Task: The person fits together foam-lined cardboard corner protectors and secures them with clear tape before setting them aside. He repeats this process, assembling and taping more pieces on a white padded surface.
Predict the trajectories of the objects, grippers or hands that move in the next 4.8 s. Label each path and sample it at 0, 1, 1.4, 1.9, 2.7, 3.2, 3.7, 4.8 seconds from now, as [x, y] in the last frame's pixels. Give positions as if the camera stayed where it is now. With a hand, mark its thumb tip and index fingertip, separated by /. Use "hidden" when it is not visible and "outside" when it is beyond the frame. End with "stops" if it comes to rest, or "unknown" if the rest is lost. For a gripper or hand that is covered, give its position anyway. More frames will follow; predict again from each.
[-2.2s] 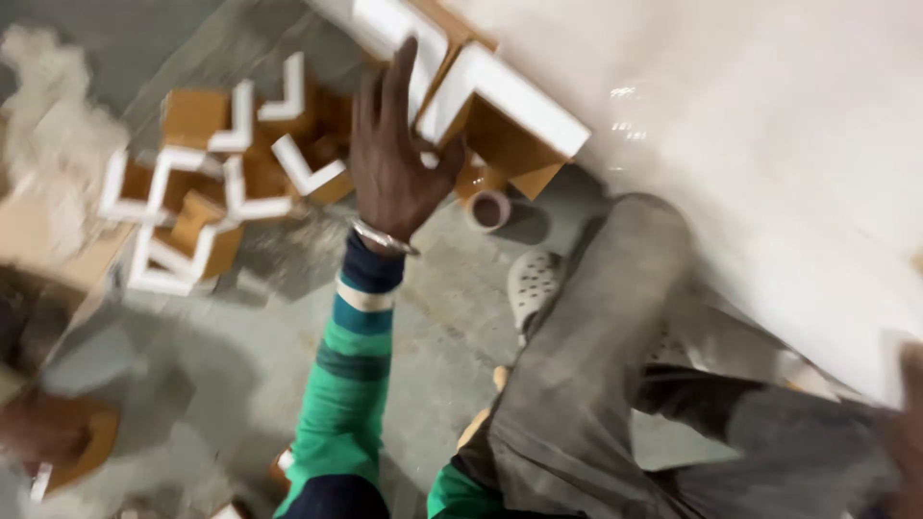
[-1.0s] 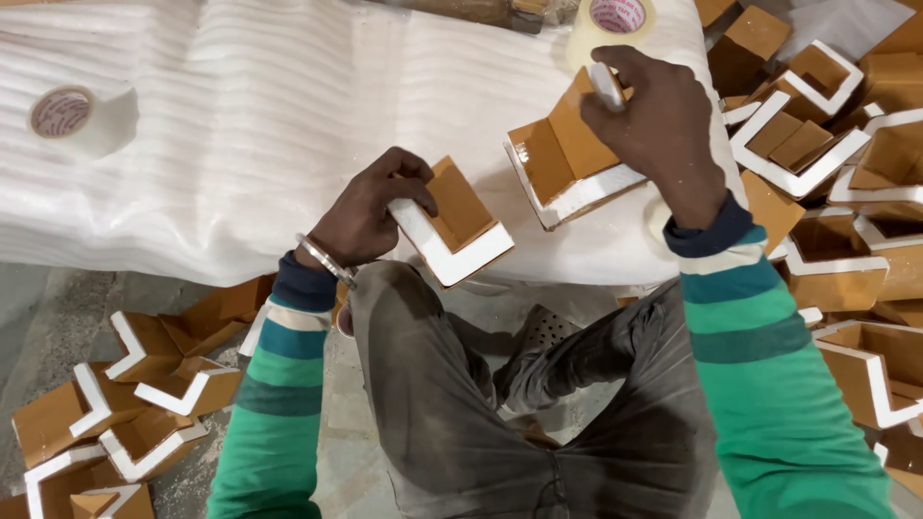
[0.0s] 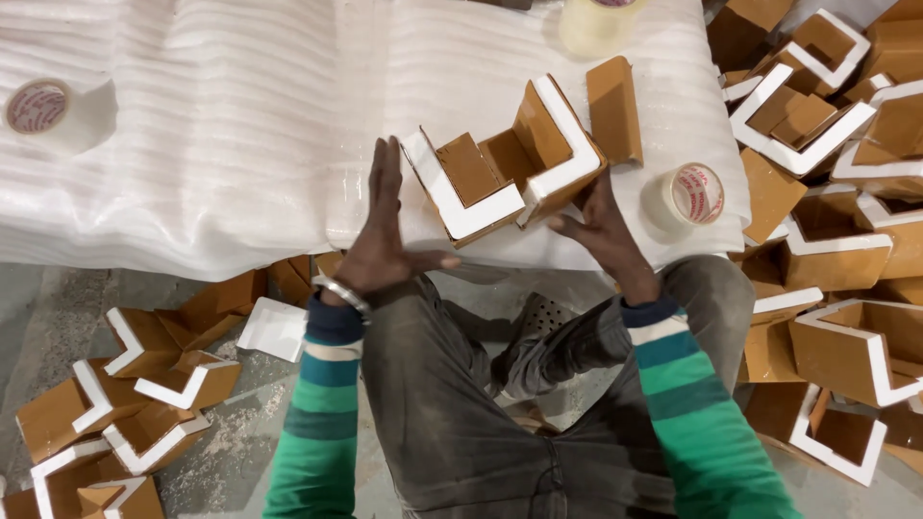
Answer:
small foam-lined cardboard corner protector: [461, 187] [465, 190] [478, 175] [478, 175] [518, 171] [517, 173] [529, 171] [517, 172]
large foam-lined cardboard corner protector: [548, 151] [541, 135] [523, 109] [523, 108] [532, 83] [525, 88] [504, 90] [489, 93]
folded cardboard strip: [614, 110] [614, 110] [614, 110] [614, 110] [614, 110] [614, 110] [614, 110] [547, 115]
left hand: [446, 255]/[397, 136] [475, 233]/[421, 127] [430, 154]/[415, 166] [431, 158]/[430, 159] [515, 108]/[466, 77] [502, 110]/[485, 99] [475, 111]/[456, 122] [477, 108]/[460, 121]
right hand: [553, 208]/[586, 136] [534, 187]/[571, 125] [532, 121]/[548, 103] [540, 114]/[565, 91] [551, 91]/[565, 68] [568, 99]/[586, 65] [557, 114]/[559, 63] [540, 121]/[559, 58]

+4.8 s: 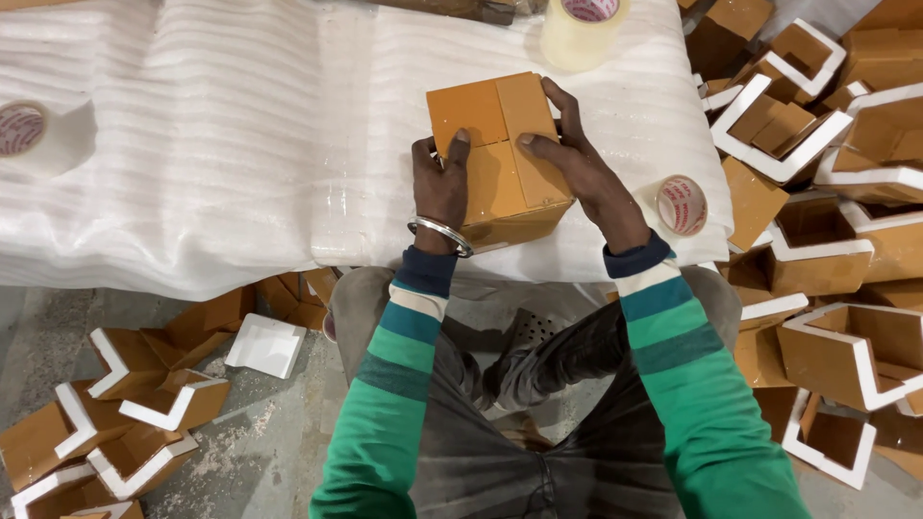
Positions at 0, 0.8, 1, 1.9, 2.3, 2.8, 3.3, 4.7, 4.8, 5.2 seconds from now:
small foam-lined cardboard corner protector: [505, 192] [508, 194] [507, 195] [519, 190] [510, 187] [506, 196] [465, 171] [462, 169] [461, 165] [530, 183]
large foam-lined cardboard corner protector: [476, 115] [477, 116] [476, 116] [493, 113] [490, 90] [504, 117] [499, 112] [504, 108] [501, 104] [489, 109]
folded cardboard strip: [534, 137] [536, 140] [536, 140] [593, 121] stops
left hand: [464, 130]/[447, 142] [462, 132]/[450, 145] [464, 132]/[450, 146] [468, 134]/[466, 172] [479, 147]/[462, 146] [515, 205]/[485, 176] [523, 203]/[486, 173] [525, 196]/[493, 179] [525, 190]/[495, 174] [497, 135]/[503, 146]
right hand: [526, 143]/[543, 81] [530, 133]/[545, 83] [529, 132]/[544, 81] [550, 105]/[569, 63] [533, 119]/[557, 64] [507, 185]/[519, 91] [488, 187]/[506, 98] [496, 183]/[518, 95] [501, 172]/[525, 84] [502, 93]/[525, 57]

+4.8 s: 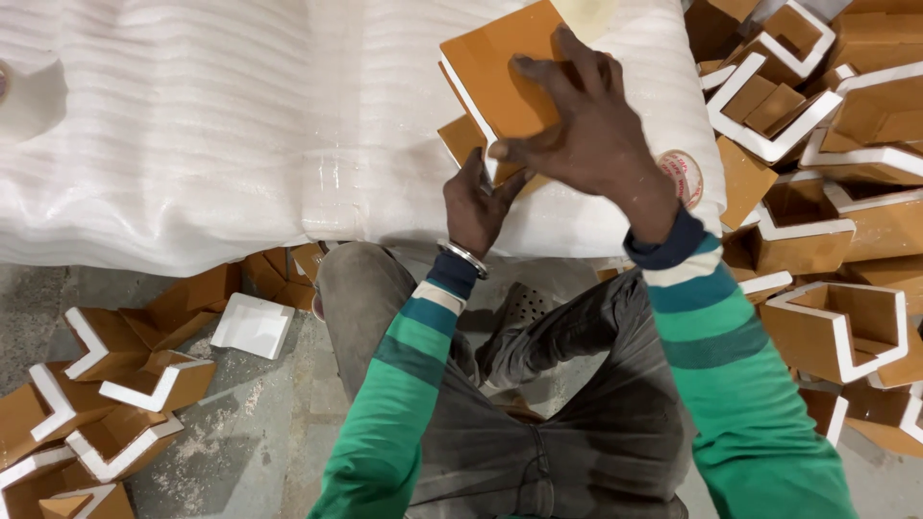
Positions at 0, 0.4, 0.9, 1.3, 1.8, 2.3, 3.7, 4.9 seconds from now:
small foam-lined cardboard corner protector: [464, 144] [535, 164] [532, 163] [532, 167] [538, 180] [531, 152] stops
clear tape roll with red-printed core: [678, 180] [678, 180] [678, 180] [678, 180] [678, 180] [678, 180] [671, 197] [621, 264]
left hand: [528, 172]/[496, 156] [501, 113]/[506, 126] [489, 111]/[491, 109] [489, 105]/[488, 109] [499, 109]/[484, 121] [492, 124]/[486, 128] [461, 151]/[433, 129] [595, 266]/[598, 245]
right hand: [505, 152]/[531, 60] [505, 71]/[527, 34] [567, 84]/[586, 33] [652, 159]/[673, 125] [573, 227]/[620, 158] [546, 193]/[584, 127] [646, 231]/[664, 208] [592, 324]/[603, 293]

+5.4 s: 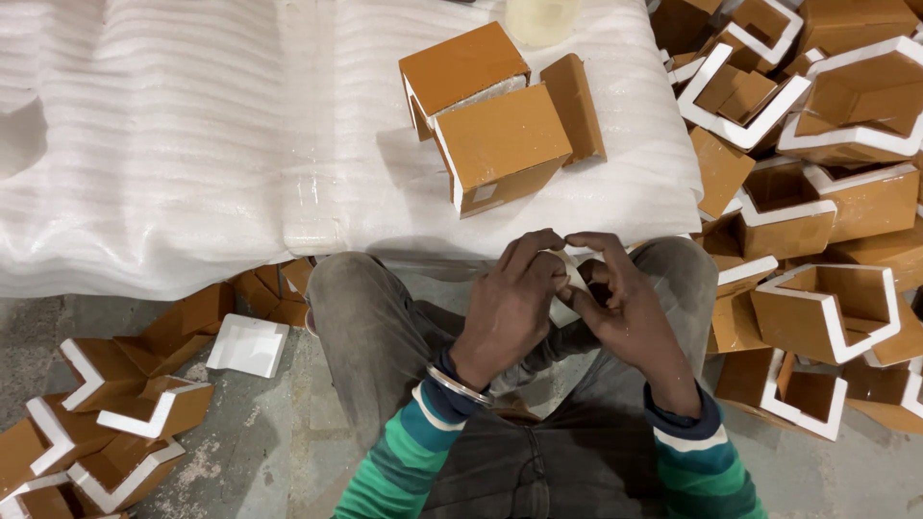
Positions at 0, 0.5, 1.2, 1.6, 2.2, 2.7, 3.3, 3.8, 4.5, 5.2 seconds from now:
large foam-lined cardboard corner protector: [463, 72] [463, 72] [463, 72] [467, 59] [463, 71] [475, 69] stops
clear tape roll with red-printed core: [568, 285] [553, 262] [560, 244] [542, 201] stops
left hand: [559, 279]/[556, 273] [564, 298]/[565, 253] outside/[446, 10] outside [451, 5]/[442, 23] [474, 13]/[460, 16] [494, 53]/[466, 50] [500, 155]/[489, 39] stops
right hand: [561, 292]/[566, 252] [570, 280]/[563, 285] [545, 261]/[549, 226] [528, 205]/[532, 194] [527, 193]/[530, 191] [528, 192]/[531, 192] [531, 187]/[532, 187] [562, 132]/[572, 106] [527, 121]/[529, 79] [534, 159]/[559, 118]

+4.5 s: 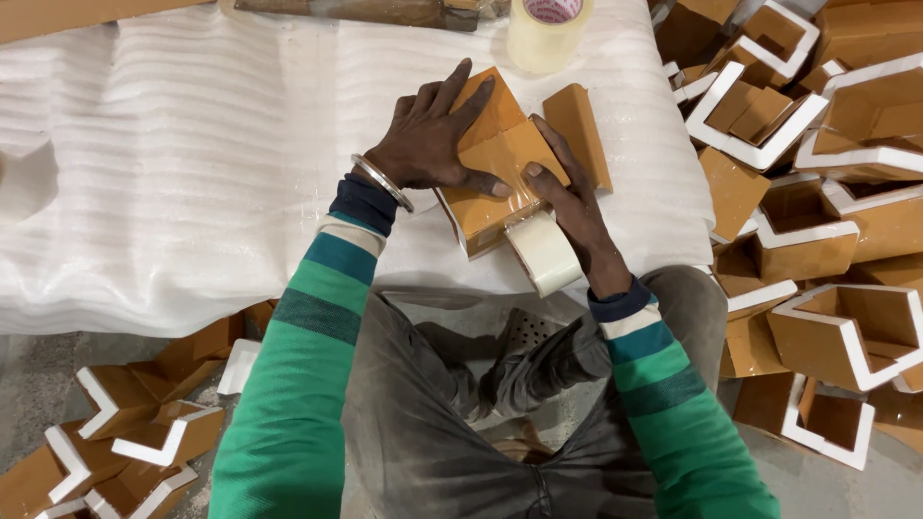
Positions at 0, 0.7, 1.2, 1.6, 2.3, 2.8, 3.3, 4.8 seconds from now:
large foam-lined cardboard corner protector: [473, 110] [478, 110] [472, 115] [477, 113] [454, 110] [462, 121] [462, 121] [457, 95]
clear tape roll with red-printed core: [544, 252] [545, 253] [547, 252] [545, 250] [543, 244] [550, 260] [558, 302] [658, 220]
left hand: [503, 200]/[486, 79] [502, 201]/[490, 80] [496, 208]/[487, 81] [513, 208]/[492, 90] [538, 126]/[493, 60] [550, 234]/[556, 194] [559, 235]/[557, 227] [496, 58]/[462, 42]
right hand: [531, 169]/[533, 123] [538, 209]/[564, 165] [546, 237]/[540, 228] [533, 227]/[528, 219] [528, 227]/[523, 220] [540, 227]/[533, 214] [554, 260]/[558, 246] [555, 197]/[539, 196]

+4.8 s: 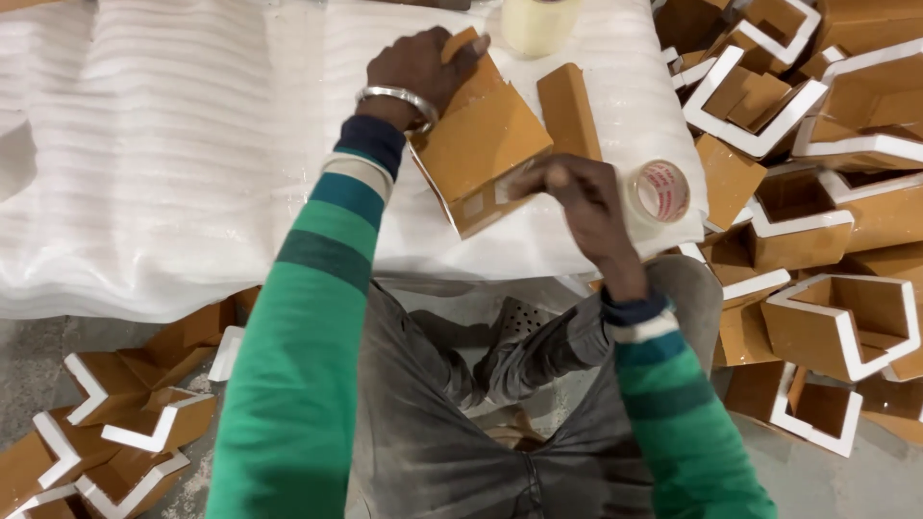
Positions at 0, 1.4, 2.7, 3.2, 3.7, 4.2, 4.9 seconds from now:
small foam-lined cardboard corner protector: [482, 159] [485, 184] [489, 188] [493, 180] [493, 186] [489, 199] [456, 200]
large foam-lined cardboard corner protector: [447, 72] [423, 134] [427, 148] [410, 136] [397, 141] [397, 149] [394, 152]
clear tape roll with red-printed core: [653, 195] [653, 195] [653, 195] [653, 195] [647, 205] [615, 203] [568, 251]
left hand: [487, 32]/[452, 16] [441, 192]/[408, 97] [504, 148]/[492, 118] [509, 143]/[470, 83] [507, 148]/[465, 81] [532, 158]/[492, 91] [565, 218]/[561, 208]
right hand: [546, 176]/[530, 177] [472, 257]/[481, 187] [469, 248]/[491, 190] [469, 241]/[499, 179] [628, 232]/[657, 196] [625, 227]/[630, 215] [566, 247]/[578, 205]

